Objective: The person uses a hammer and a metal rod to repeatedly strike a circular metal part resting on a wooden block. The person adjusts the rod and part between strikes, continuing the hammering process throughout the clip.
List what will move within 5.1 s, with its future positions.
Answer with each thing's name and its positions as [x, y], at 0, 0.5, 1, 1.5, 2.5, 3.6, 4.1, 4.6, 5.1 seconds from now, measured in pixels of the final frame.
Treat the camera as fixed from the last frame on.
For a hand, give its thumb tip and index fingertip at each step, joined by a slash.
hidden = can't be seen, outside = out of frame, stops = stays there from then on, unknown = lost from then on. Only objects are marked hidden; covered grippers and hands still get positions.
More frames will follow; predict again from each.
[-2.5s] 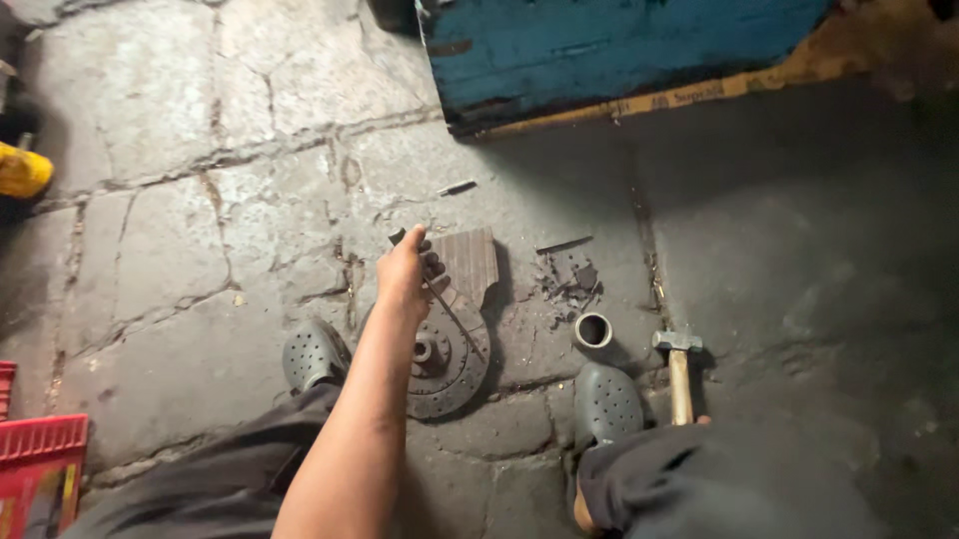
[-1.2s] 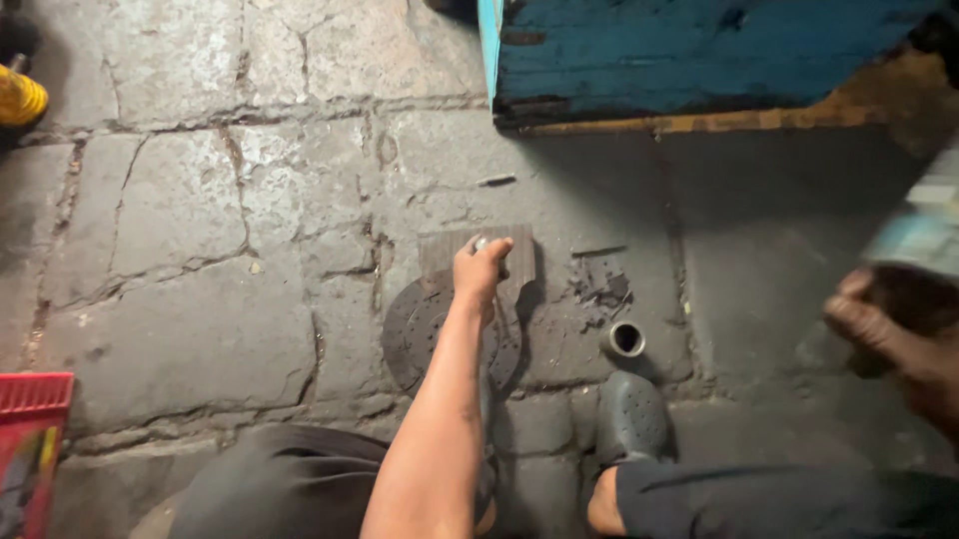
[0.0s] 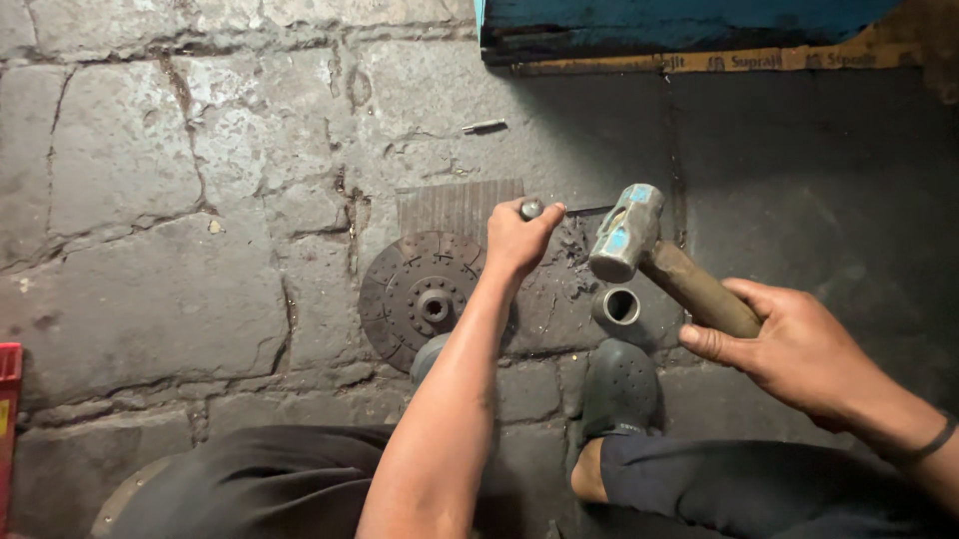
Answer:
wooden-handled hammer: [686, 281] [653, 353] [561, 403] [596, 363] [631, 212] [613, 210] [617, 196] [628, 195] [625, 193]
metal rod with dark green handle (screwdriver): [530, 211] [493, 209] [478, 241] [500, 221] [550, 213] [538, 213] [536, 224] [551, 230] [543, 242]
left hand: [559, 208]/[544, 227] [520, 201]/[507, 217] [507, 236]/[481, 239] [533, 203]/[521, 229] [576, 217]/[561, 222] [562, 220]/[549, 219] [557, 225]/[543, 230] [570, 233]/[553, 236] [559, 247]/[546, 249]
right hand: [672, 333]/[695, 324] [624, 366]/[639, 367] [534, 395]/[547, 408] [567, 347]/[578, 364] [596, 238]/[630, 201] [574, 212]/[604, 226] [583, 195]/[607, 210] [597, 183]/[615, 201] [595, 185]/[612, 205]

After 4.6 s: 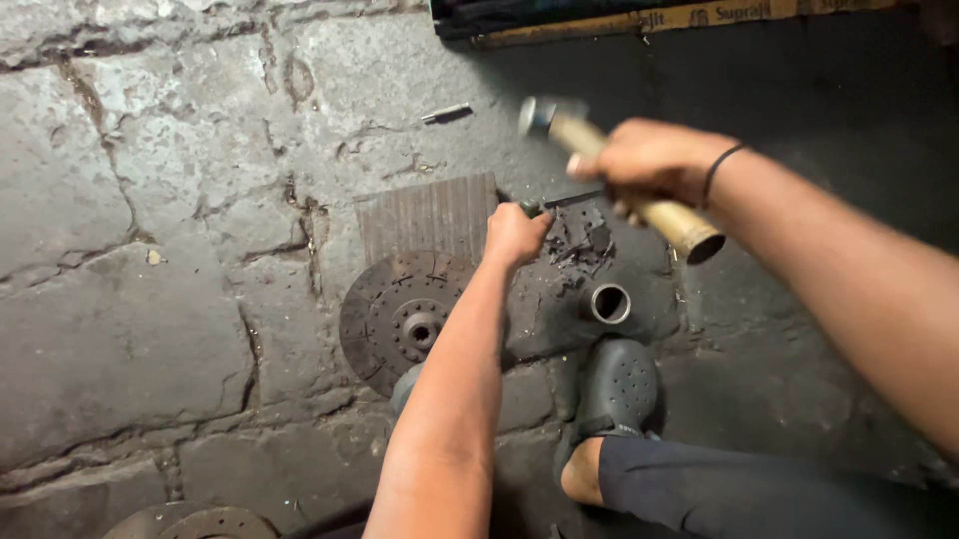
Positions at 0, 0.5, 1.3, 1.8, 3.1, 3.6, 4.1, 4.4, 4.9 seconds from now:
wooden-handled hammer: [614, 171] [610, 168] [673, 327] [515, 415] [520, 428] stops
metal rod with dark green handle (screwdriver): [530, 213] [522, 224] [501, 227] [476, 255] [367, 277] [382, 279] [394, 278] stops
round metal clutch disc: [420, 326] [420, 326] [420, 326] [420, 326] [420, 326] [412, 320] [409, 311] stops
left hand: [551, 215]/[533, 218] [540, 230]/[526, 231] [521, 224]/[511, 229] [500, 247]/[488, 265] [328, 222]/[328, 242] [348, 226]/[350, 239] [364, 229]/[363, 238] [362, 229]/[362, 242] [368, 234]/[369, 250]
right hand: [579, 164]/[600, 183] [577, 166]/[597, 187] [636, 311]/[647, 318] [497, 430]/[532, 421] [491, 358]/[503, 351] [499, 291]/[512, 292] [479, 307]/[493, 306] [498, 298]/[506, 305] [473, 305]/[491, 303]

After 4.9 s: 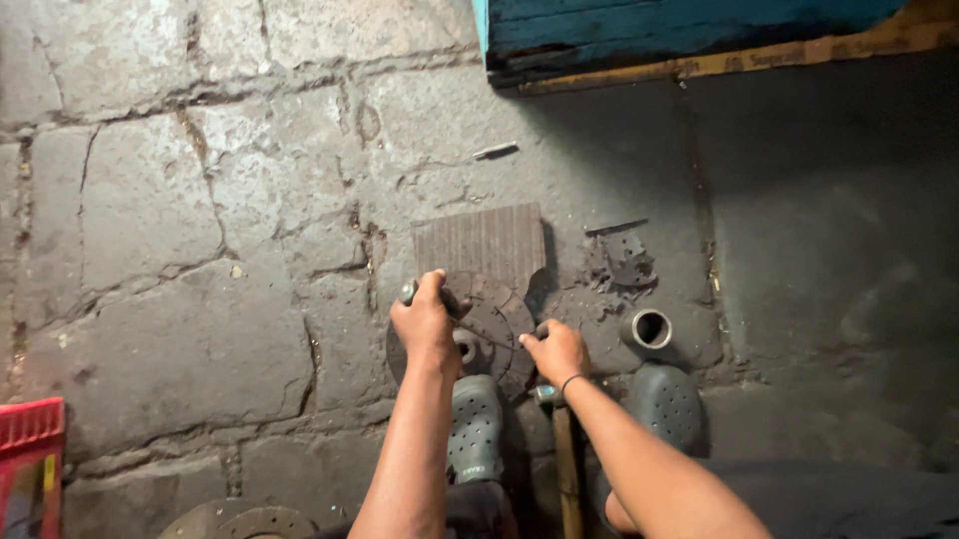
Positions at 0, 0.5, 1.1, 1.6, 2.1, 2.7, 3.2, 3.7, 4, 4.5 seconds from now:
wooden-handled hammer: [565, 461] [565, 461] [565, 461] [574, 458] [521, 389] [570, 422] [603, 410] [623, 399] [728, 339] [704, 374]
metal rod with dark green handle (screwdriver): [456, 314] [453, 323] [454, 311] [457, 308] [454, 307] [479, 298] [545, 312] [581, 300] [612, 318] [601, 319]
left hand: [434, 271]/[434, 285] [435, 276]/[434, 292] [432, 267]/[432, 283] [439, 251]/[441, 272] [431, 251]/[432, 269] [479, 243]/[474, 272] [574, 300]/[552, 320] [615, 296]/[586, 314] [635, 330]/[615, 332] [625, 329]/[606, 329]
right hand: [522, 337]/[539, 335] [535, 344]/[534, 336] [541, 336]/[540, 331] [541, 416]/[568, 403] [503, 385]/[521, 357] [562, 374]/[576, 375] [600, 361]/[608, 364] [619, 355]/[622, 354] [714, 309]/[740, 277] [699, 343]/[724, 309]

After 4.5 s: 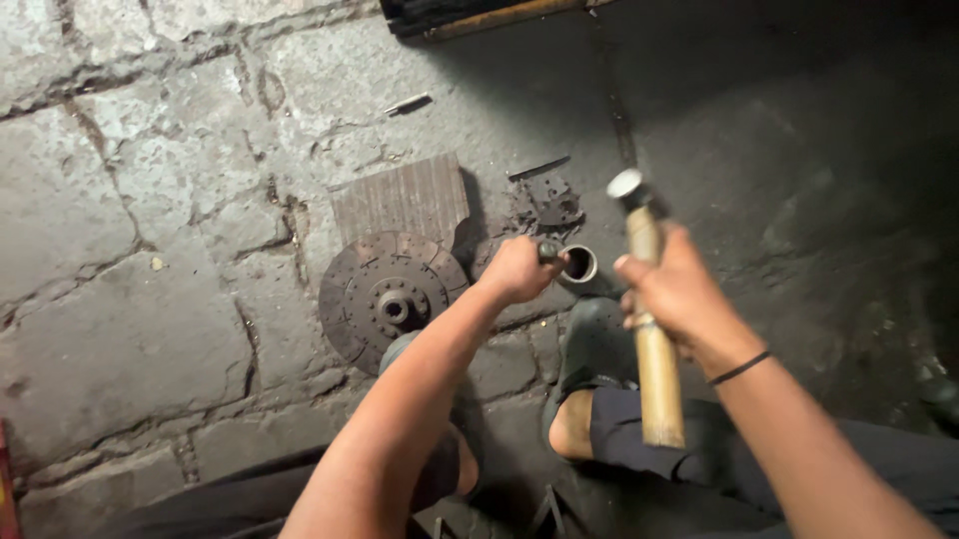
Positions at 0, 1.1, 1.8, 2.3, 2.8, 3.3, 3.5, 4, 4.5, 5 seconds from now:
wooden-handled hammer: [649, 296] [613, 309] [626, 274] [641, 251] [661, 228] [633, 259] [653, 258] [535, 380] [513, 397] [513, 397]
metal rod with dark green handle (screwdriver): [545, 253] [543, 235] [542, 246] [552, 250] [554, 260] [531, 282] [510, 251] [366, 159] [225, 225] [223, 209]
left hand: [568, 260]/[553, 263] [563, 240]/[545, 246] [557, 261]/[545, 257] [562, 263]/[550, 260] [561, 275]/[547, 273] [550, 290]/[531, 290] [537, 250]/[516, 270] [409, 105]/[396, 157] [280, 171]/[267, 230] [272, 145]/[261, 206]
right hand: [622, 261]/[652, 226] [580, 284]/[590, 253] [600, 242]/[614, 215] [615, 222]/[630, 203] [644, 206]/[670, 186] [606, 230]/[615, 217] [625, 231]/[632, 223] [515, 364]/[535, 328] [455, 339]/[484, 344] [479, 322]/[497, 349]

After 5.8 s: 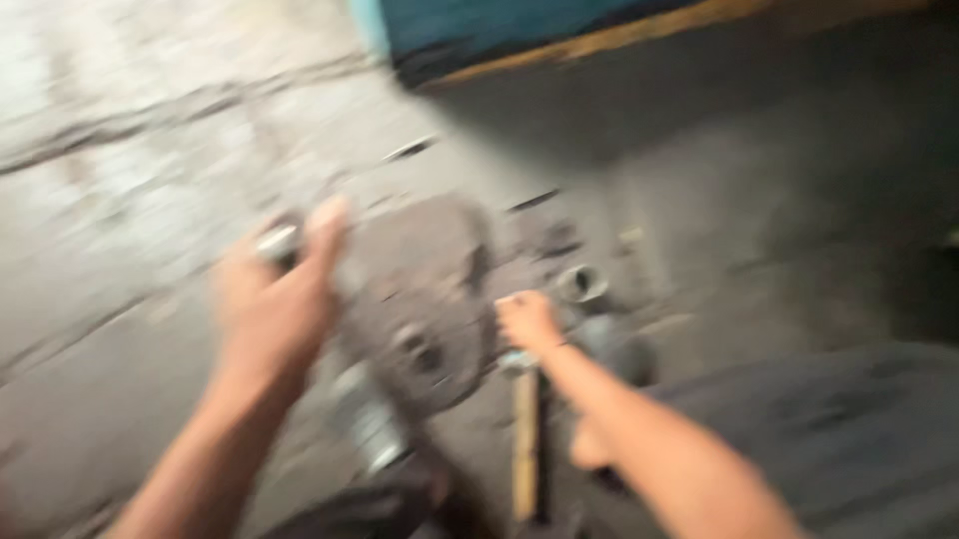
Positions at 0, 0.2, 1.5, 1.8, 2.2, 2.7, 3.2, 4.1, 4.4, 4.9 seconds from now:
wooden-handled hammer: [526, 424] [526, 424] [526, 424] [526, 424] [526, 424] [512, 424] [516, 411] [631, 303] [669, 291] [608, 292]
metal rod with dark green handle (screwdriver): [285, 255] [272, 257] [329, 202] [331, 207] [344, 207] [366, 226] [427, 201] [493, 214] stops
round metal clutch disc: [418, 344] [418, 344] [385, 327] [387, 322] [390, 324] [381, 336] stops
left hand: [330, 213]/[320, 264] [308, 193]/[303, 246] [376, 161]/[369, 219] [376, 168]/[366, 226] [388, 167]/[378, 220] [403, 168]/[390, 223] [477, 154]/[437, 158] [530, 205]/[502, 206] [522, 203]/[491, 203] [521, 208]/[503, 206]
right hand: [491, 315]/[498, 319] [486, 349]/[487, 350] [467, 326]/[489, 321] [462, 319]/[480, 315] [472, 308]/[483, 311] [497, 391]/[532, 378] [486, 375]/[488, 378] [599, 255]/[610, 254] [626, 249]/[640, 228] [577, 249]/[581, 227]

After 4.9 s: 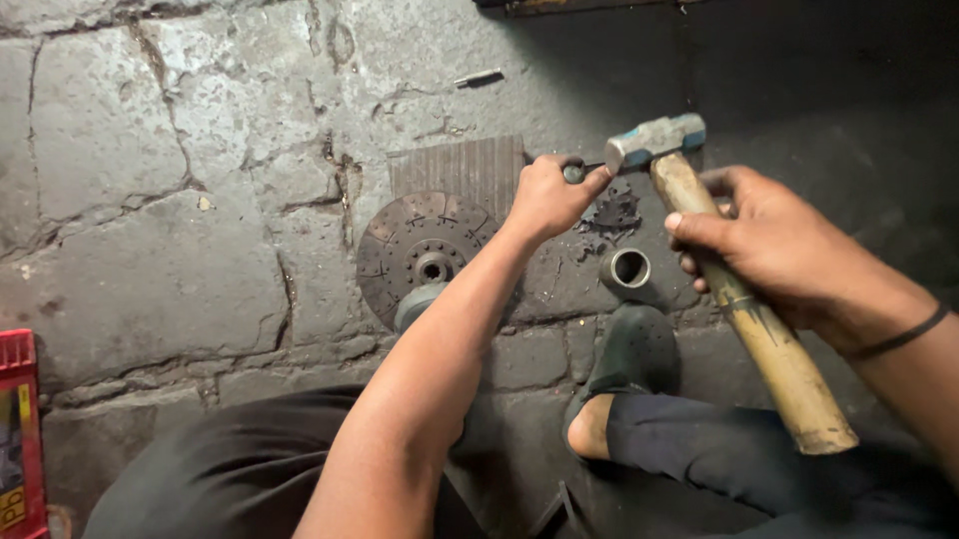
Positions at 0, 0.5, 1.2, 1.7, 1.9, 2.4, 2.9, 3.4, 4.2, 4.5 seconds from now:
wooden-handled hammer: [719, 266] [715, 179] [677, 281] [724, 233] [685, 213] [675, 182] [730, 187] [741, 161] [684, 84] [678, 99]
metal rod with dark green handle (screwdriver): [571, 175] [583, 178] [592, 212] [581, 185] [583, 194] [590, 202] [583, 185] [570, 196] stops
left hand: [609, 170]/[587, 166] [607, 196]/[593, 189] [621, 225]/[611, 212] [604, 209]/[590, 199] [607, 211]/[593, 201] [613, 220]/[595, 210] [606, 214]/[589, 200] [602, 203]/[584, 195] [589, 215]/[575, 214] [589, 216]/[575, 209]
right hand: [671, 221]/[677, 201] [687, 151]/[737, 115] [609, 213]/[621, 219] [648, 162]/[660, 168] [648, 169]/[688, 162] [665, 137]/[685, 142] [647, 153]/[644, 179] [620, 167]/[623, 195] [656, 102]/[655, 131] [651, 103]/[640, 140]

